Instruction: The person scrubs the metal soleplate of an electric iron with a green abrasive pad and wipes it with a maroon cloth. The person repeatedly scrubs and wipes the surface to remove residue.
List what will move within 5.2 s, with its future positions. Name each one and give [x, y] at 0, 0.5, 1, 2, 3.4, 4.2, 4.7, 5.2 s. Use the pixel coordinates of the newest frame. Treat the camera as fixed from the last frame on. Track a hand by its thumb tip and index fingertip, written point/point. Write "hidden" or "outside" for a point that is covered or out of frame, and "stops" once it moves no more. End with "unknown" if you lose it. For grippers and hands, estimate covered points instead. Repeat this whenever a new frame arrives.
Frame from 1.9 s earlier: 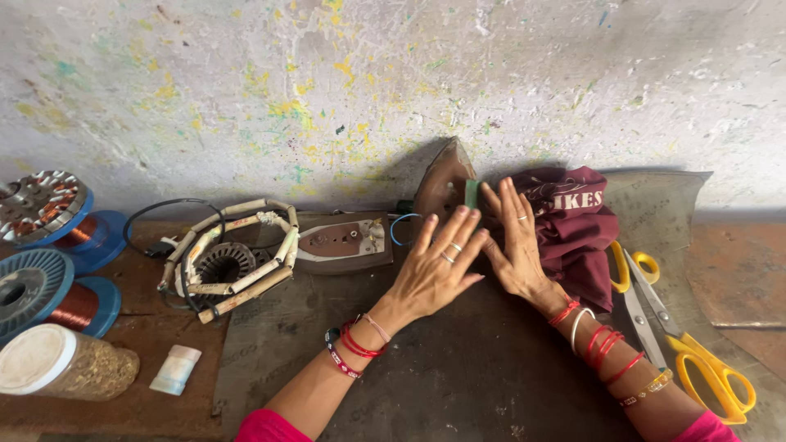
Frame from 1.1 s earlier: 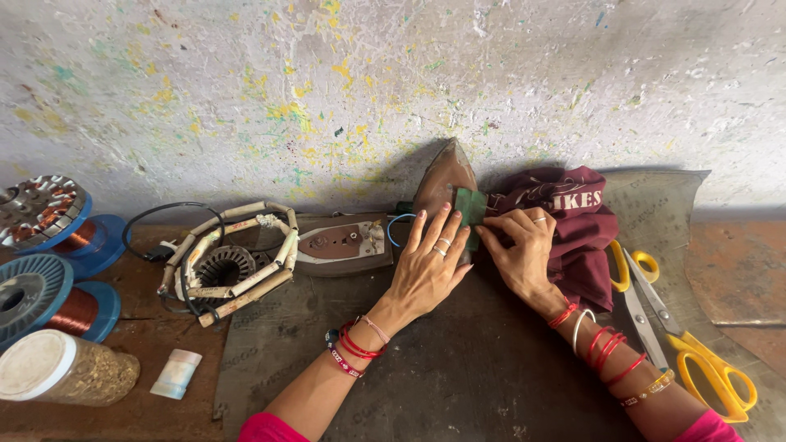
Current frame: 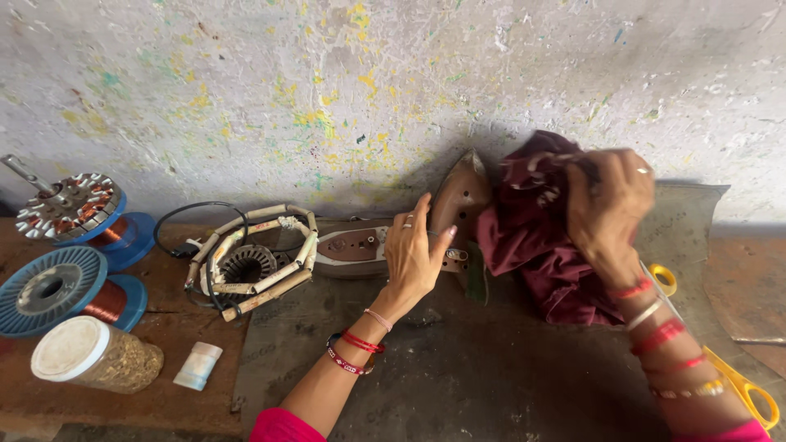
green abrasive pad: [475, 277] [475, 277] [475, 277] [475, 277] [475, 277] [450, 300] [450, 217] [468, 210]
maroon cloth with white print: [544, 227] [522, 233] [517, 235] [519, 221] [536, 254] [552, 239] stops
left hand: [454, 230]/[426, 193] [458, 264]/[426, 196] [464, 271]/[428, 194] [464, 273]/[448, 210] [465, 274]/[439, 201] [463, 274]/[440, 202] [467, 276]/[451, 210] [468, 269]/[456, 219]
right hand: [574, 162]/[584, 161] [455, 201]/[446, 176] [476, 202]/[462, 181] [472, 262]/[450, 245] [537, 237]/[520, 228] [474, 299]/[459, 294] [475, 240]/[466, 217] [473, 228]/[503, 185]

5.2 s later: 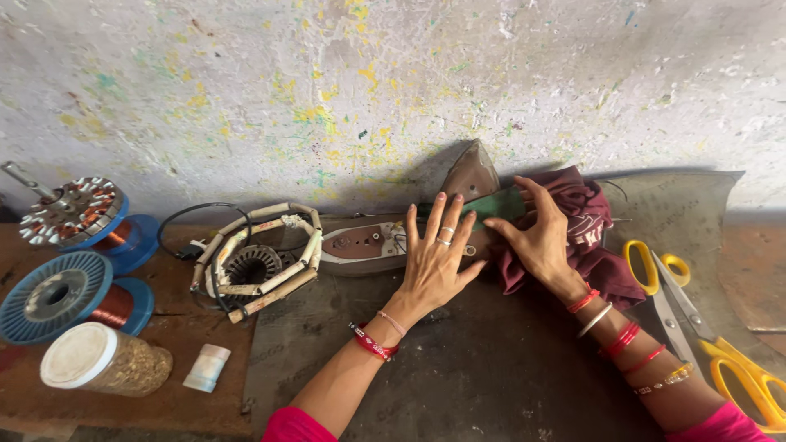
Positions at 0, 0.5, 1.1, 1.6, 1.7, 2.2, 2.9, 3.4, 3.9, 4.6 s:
green abrasive pad: [491, 206] [491, 219] [485, 219] [485, 225] [485, 223] [495, 202] [487, 180] [477, 190] [478, 195] [473, 172]
left hand: [483, 265]/[470, 214] [482, 258]/[465, 203] [484, 258]/[461, 201] [482, 255]/[470, 208] [483, 255]/[470, 207] [486, 269]/[451, 196] stops
right hand: [488, 222]/[518, 177] [485, 229]/[508, 198] [483, 235]/[490, 211] [477, 244]/[488, 210] [478, 241]/[487, 209] [492, 221]/[490, 196] [478, 180]/[503, 184] [478, 191]/[502, 195] [480, 198]/[504, 203] [472, 175]/[496, 179]

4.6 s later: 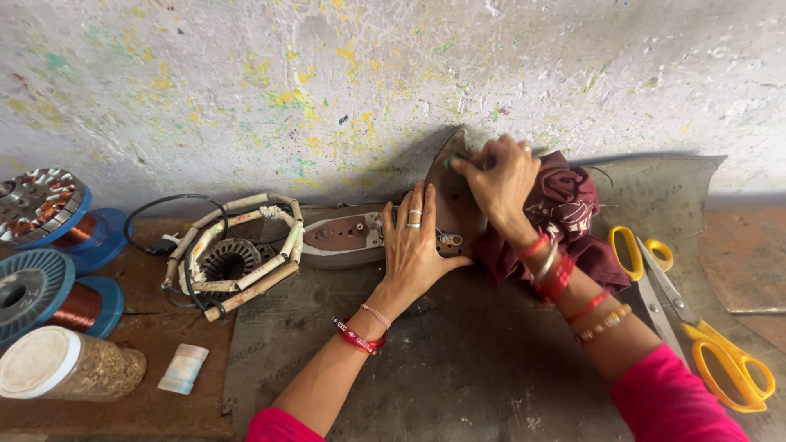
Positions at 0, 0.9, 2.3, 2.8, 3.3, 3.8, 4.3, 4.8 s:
green abrasive pad: [456, 161] [445, 224] [459, 167] [465, 168] [467, 180] [440, 178] [446, 180] [452, 181]
right hand: [455, 164]/[478, 168] [445, 226]/[463, 224] [454, 168]/[475, 169] [460, 168]/[482, 174] [463, 181]/[484, 181] [436, 181]/[455, 182] [450, 150]/[471, 151] [445, 182]/[464, 181]

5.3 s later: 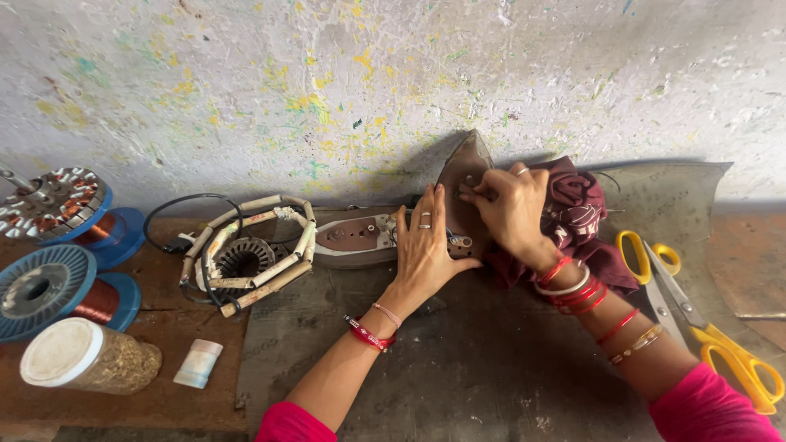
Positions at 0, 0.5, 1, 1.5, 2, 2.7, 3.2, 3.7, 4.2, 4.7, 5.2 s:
green abrasive pad: [469, 185] [508, 212] [483, 244] [477, 254] [467, 262] [458, 253] [460, 264] [458, 273] [450, 283] stops
maroon cloth with white print: [566, 227] [566, 227] [566, 227] [559, 223] [555, 224] [558, 227] [542, 203] [532, 215] [534, 213] [535, 203] [538, 221]
left hand: [479, 266]/[437, 185] [481, 267]/[444, 184] [490, 262]/[474, 220] [474, 247]/[467, 244] [467, 244]/[462, 249] [462, 234]/[458, 222] [469, 240]/[463, 235] [472, 243]/[457, 239] [463, 234]/[453, 206] [462, 224]/[443, 182] [468, 232]/[441, 182]
right hand: [463, 195]/[481, 191] [516, 208]/[528, 209] [489, 240]/[499, 234] [558, 194]/[556, 182] [506, 294]/[506, 246] [584, 170]/[582, 174] [454, 196]/[452, 158] [493, 293]/[463, 227] [468, 263]/[453, 204] [461, 230]/[456, 168] [474, 276]/[463, 231]

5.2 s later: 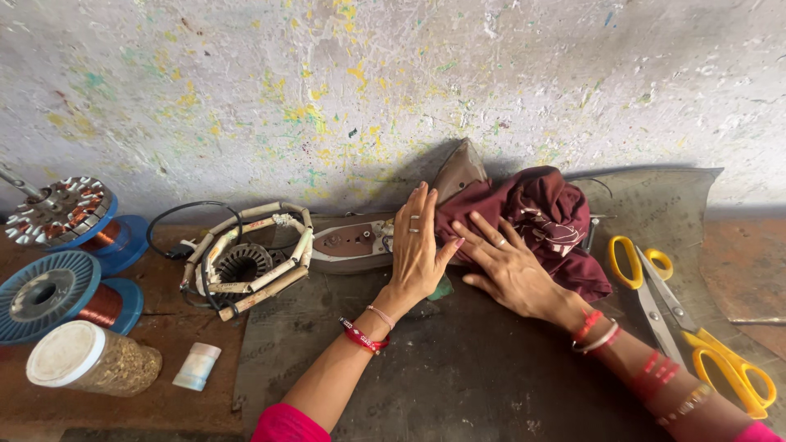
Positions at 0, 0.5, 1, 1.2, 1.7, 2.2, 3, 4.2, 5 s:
maroon cloth with white print: [528, 227] [523, 211] [519, 220] [522, 215] [521, 207] [523, 209] [536, 228] [542, 230] [547, 233]
left hand: [459, 238]/[431, 190] [458, 236]/[432, 191] [462, 248]/[427, 189] [462, 249]/[427, 189] [466, 251]/[429, 190] [470, 250]/[435, 192] [473, 251]/[437, 195] [468, 251]/[446, 202] [472, 272]/[448, 198]
right hand: [465, 282]/[454, 237] [453, 244]/[455, 177] [467, 290]/[453, 234] [456, 254]/[440, 209] [451, 215]/[436, 184] [443, 249]/[437, 199] [464, 221]/[492, 177] [526, 208]/[516, 201] [495, 209]/[501, 201]

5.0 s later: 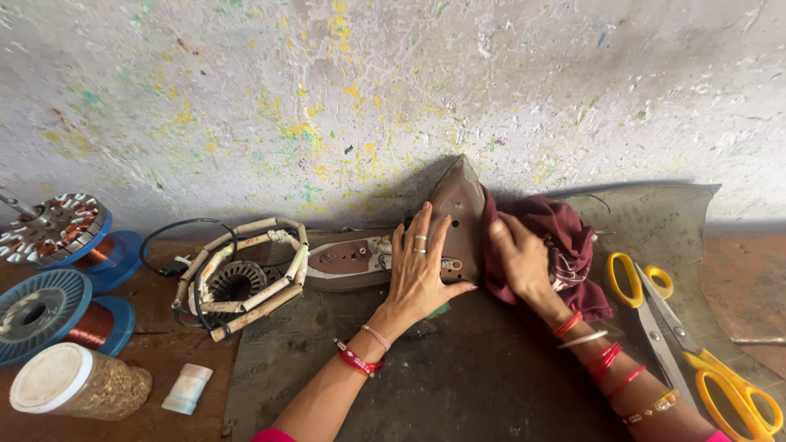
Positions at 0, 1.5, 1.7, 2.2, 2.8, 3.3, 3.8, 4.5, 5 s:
green abrasive pad: [437, 309] [437, 309] [437, 309] [437, 309] [439, 304] [465, 282] [480, 230] [475, 232] [470, 236]
maroon cloth with white print: [545, 250] [548, 249] [551, 251] [561, 256] stops
left hand: [470, 289]/[446, 215] [473, 279]/[438, 212] [451, 252]/[431, 214] [447, 249]/[429, 216] [428, 246]/[409, 215] [436, 252]/[413, 220] [475, 279]/[465, 268] [413, 239]/[421, 231] [476, 283]/[466, 229]
right hand: [493, 226]/[499, 217] [514, 227]/[512, 207] [520, 236]/[508, 232] [537, 234]/[526, 227] [438, 295]/[446, 267] [463, 288]/[458, 266] [500, 239]/[508, 209] [487, 239]/[496, 220] [477, 245]/[494, 224]

